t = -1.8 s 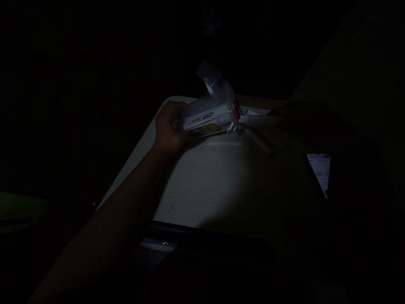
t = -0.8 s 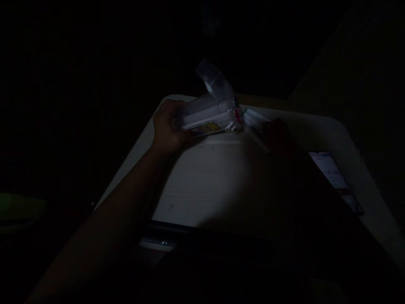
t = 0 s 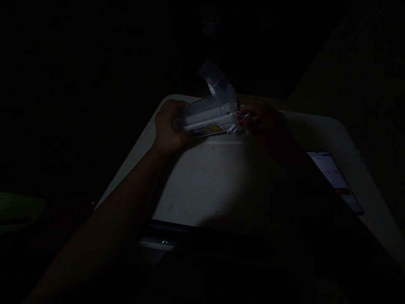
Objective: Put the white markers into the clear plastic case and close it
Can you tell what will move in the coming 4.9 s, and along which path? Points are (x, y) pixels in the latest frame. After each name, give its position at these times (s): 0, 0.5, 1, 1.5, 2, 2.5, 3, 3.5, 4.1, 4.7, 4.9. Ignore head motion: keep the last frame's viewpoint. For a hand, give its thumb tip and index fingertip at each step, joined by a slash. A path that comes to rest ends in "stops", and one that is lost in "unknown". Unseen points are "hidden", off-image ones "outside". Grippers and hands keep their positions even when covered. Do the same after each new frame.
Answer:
white marker: hidden hidden hidden (229, 112) (229, 114) (231, 113) (235, 113) (258, 110) (257, 125) hidden hidden
right hand: (242, 116)/(235, 112) (237, 116)/(227, 116) (246, 110)/(242, 113) (251, 117)/(238, 111) (245, 122)/(246, 118) (255, 119)/(239, 120) (243, 120)/(233, 112) (265, 122)/(257, 110) (257, 132)/(251, 127) (245, 115)/(236, 108) (245, 114)/(236, 107)

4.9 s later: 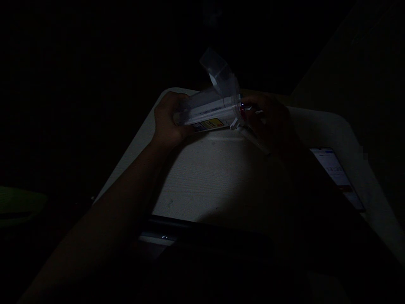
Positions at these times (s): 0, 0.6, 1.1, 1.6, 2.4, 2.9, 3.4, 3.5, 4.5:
white marker: hidden (219, 114) (239, 112) (237, 109) (227, 108) (259, 110) (259, 110) (260, 114) hidden
right hand: (248, 109)/(238, 102) (244, 115)/(235, 112) (267, 105)/(251, 103) (249, 116)/(249, 112) (247, 116)/(243, 115) (264, 118)/(251, 101) (266, 121)/(259, 112) (267, 123)/(259, 115) (260, 116)/(252, 111)

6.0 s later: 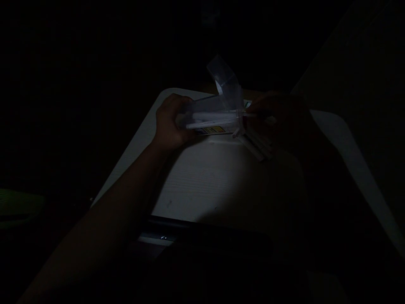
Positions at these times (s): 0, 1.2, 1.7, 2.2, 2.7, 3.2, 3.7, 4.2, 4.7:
white marker: (232, 112) (234, 113) (263, 98) (260, 113) (257, 124) hidden hidden hidden hidden
white marker: hidden hidden hidden hidden hidden hidden (219, 118) (236, 114) (233, 116)
right hand: (247, 119)/(243, 115) (261, 128)/(246, 114) (272, 114)/(263, 101) unknown

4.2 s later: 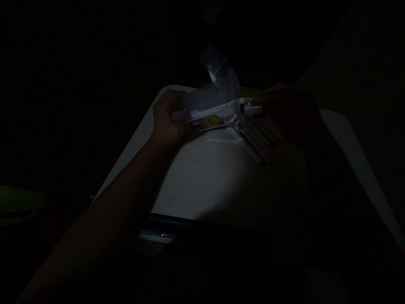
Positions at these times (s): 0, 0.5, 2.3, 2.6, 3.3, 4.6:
white marker: (236, 111) (233, 113) hidden (262, 110) hidden hidden
right hand: (262, 105)/(246, 104) (248, 115)/(246, 115) unknown

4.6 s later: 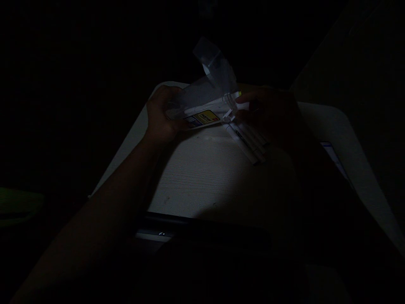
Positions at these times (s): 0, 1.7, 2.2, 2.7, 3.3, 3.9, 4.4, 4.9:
white marker: (224, 107) hidden (261, 109) (259, 109) hidden hidden hidden hidden

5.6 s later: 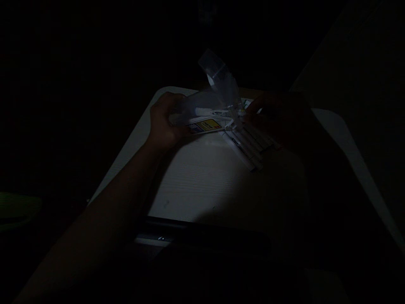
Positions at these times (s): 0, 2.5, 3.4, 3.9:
white marker: hidden hidden (215, 119) (235, 111)
right hand: (248, 117)/(244, 117) (256, 107)/(245, 102) (240, 121)/(228, 116) (260, 112)/(247, 108)

